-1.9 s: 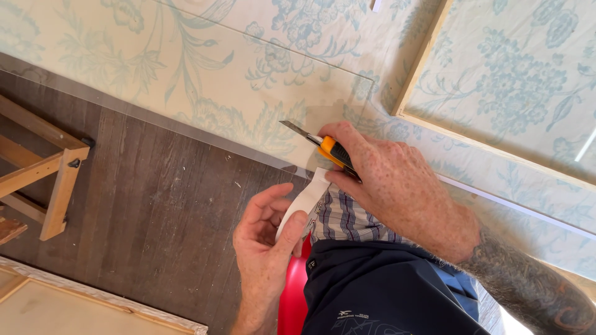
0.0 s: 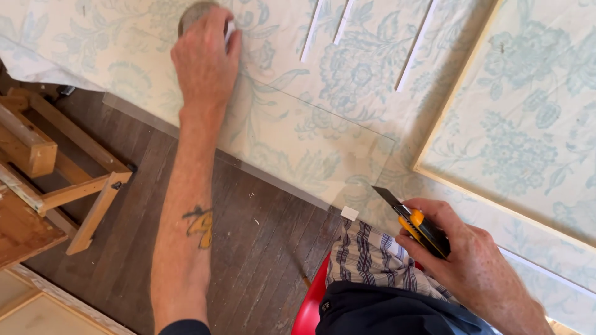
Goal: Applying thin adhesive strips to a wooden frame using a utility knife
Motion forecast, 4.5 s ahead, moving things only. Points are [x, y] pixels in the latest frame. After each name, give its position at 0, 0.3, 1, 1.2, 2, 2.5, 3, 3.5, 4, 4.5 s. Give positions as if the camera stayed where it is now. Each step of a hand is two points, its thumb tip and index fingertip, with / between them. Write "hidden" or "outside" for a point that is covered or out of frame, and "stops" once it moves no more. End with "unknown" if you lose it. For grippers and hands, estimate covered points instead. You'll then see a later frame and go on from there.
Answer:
yellow and black utility knife: [419, 228] [416, 235] [389, 267] [394, 267] [391, 262] [392, 264] [392, 262] [383, 258] [387, 260] outside
roll of white adhesive tape: [201, 21] hidden hidden hidden hidden hidden hidden hidden [223, 40] hidden
thin sliver of white tape: hidden hidden hidden hidden hidden hidden hidden hidden [341, 212] [541, 317]
right hand: [403, 245]/[407, 204] [399, 252]/[403, 210] [379, 273]/[372, 230] [382, 273]/[378, 227] [379, 267]/[376, 221] [379, 267]/[375, 221] [379, 265]/[373, 220] [373, 266]/[365, 220] [379, 270]/[366, 221] outside

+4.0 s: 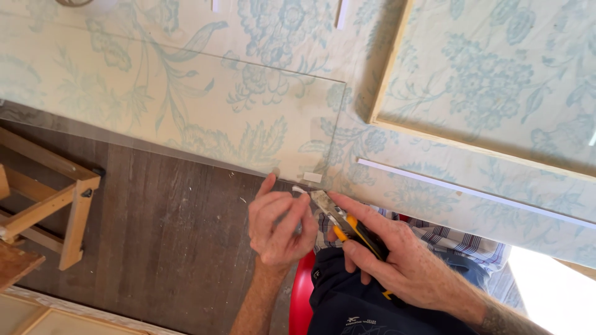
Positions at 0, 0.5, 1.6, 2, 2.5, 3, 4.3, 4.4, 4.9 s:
yellow and black utility knife: [357, 234] [588, 321] outside outside outside outside outside outside outside
thin sliver of white tape: [300, 190] [526, 254] outside outside outside outside hidden hidden hidden
left hand: [304, 201]/[306, 197] [529, 275]/[538, 271] outside outside outside outside outside outside outside
right hand: [349, 246]/[330, 194] [562, 329]/[574, 272] outside outside outside outside outside outside outside

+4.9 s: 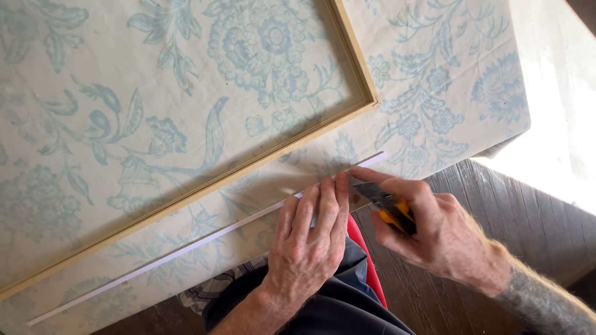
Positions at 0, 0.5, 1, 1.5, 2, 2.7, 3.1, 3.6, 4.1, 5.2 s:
yellow and black utility knife: [389, 208] [389, 213] [377, 204] [279, 250] [152, 304] [154, 311] [154, 310] [156, 308] [153, 309] [145, 319]
left hand: [338, 207]/[339, 175] [346, 218]/[336, 191] [317, 226]/[303, 203] [236, 299]/[238, 283] [113, 315]/[96, 322] [97, 321]/[91, 315] [98, 322]/[93, 314] [99, 322]/[92, 315] [105, 315]/[94, 312] [111, 320]/[95, 320]
right hand: [377, 220]/[384, 184] [379, 213]/[380, 183] [375, 208]/[365, 164] [281, 262]/[260, 216] [153, 314]/[131, 287] [153, 317]/[133, 286] [152, 318]/[135, 285] [154, 316]/[137, 285] [152, 317]/[134, 285] [153, 328]/[125, 303]

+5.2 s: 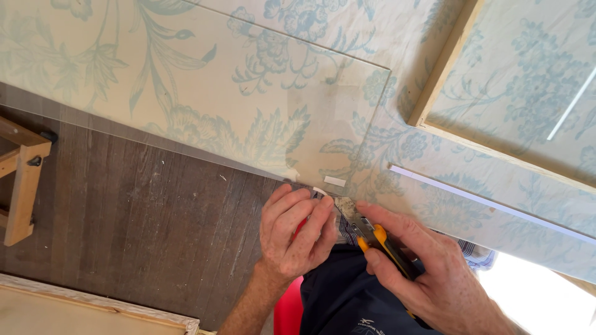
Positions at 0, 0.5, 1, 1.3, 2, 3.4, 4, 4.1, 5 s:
yellow and black utility knife: [380, 246] [524, 289] [576, 275] [566, 268] [563, 269] [560, 266] [563, 268] [568, 269] [582, 274]
thin sliver of white tape: [320, 192] [469, 219] [509, 211] [499, 208] [506, 208] [503, 207] hidden hidden hidden
left hand: [332, 212]/[330, 202] [463, 258]/[473, 255] [507, 243]/[515, 224] [501, 242]/[509, 222] [502, 239]/[508, 216] [497, 237]/[504, 212] [510, 246]/[506, 207] [515, 251]/[506, 207] [525, 260]/[515, 209]
right hand: [371, 259]/[360, 209] [502, 290]/[507, 242] [553, 278]/[546, 229] [543, 273]/[540, 225] [542, 274]/[536, 224] [541, 271]/[535, 223] [543, 273]/[536, 221] [546, 272]/[540, 221] [558, 277]/[556, 224]

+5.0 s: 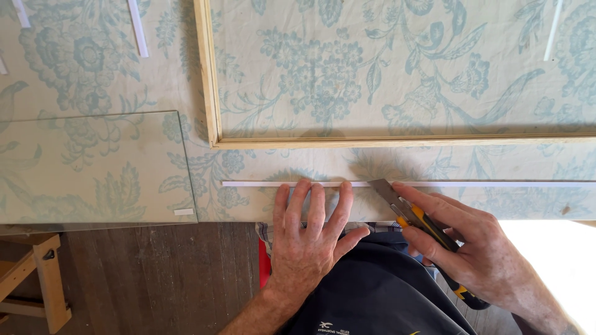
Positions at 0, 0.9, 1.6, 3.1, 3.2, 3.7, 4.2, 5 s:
yellow and black utility knife: [424, 226] [317, 248] [241, 248] [214, 226] [211, 227] [207, 224] [205, 225] [219, 223]
left hand: [373, 229]/[346, 186] [246, 260]/[242, 254] [197, 237]/[185, 223] [196, 226]/[183, 226] [196, 227]/[183, 225] [200, 229]/[184, 223] [203, 228]/[184, 223] [178, 233]/[174, 229]
right hand: [407, 235]/[393, 186] [309, 261]/[290, 213] [231, 257]/[213, 214] [221, 233]/[188, 225] [218, 232]/[184, 226] [213, 224]/[184, 223] [212, 221]/[183, 224] [232, 220]/[195, 222]

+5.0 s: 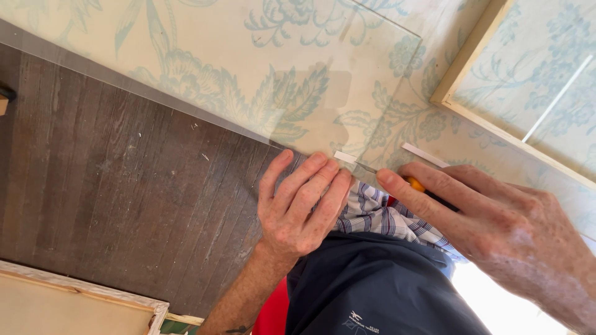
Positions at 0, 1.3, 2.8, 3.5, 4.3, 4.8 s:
yellow and black utility knife: [425, 191] [420, 221] [393, 225] outside outside outside
thin sliver of white tape: hidden hidden [330, 169] [565, 278] outside [580, 248]
left hand: [351, 181]/[349, 174] [362, 187]/[364, 174] [359, 196]/[334, 184] [542, 288]/[553, 284] outside [593, 282]/outside
right hand: [436, 194]/[389, 178] [397, 229]/[387, 172] [374, 239]/[372, 187] outside outside outside

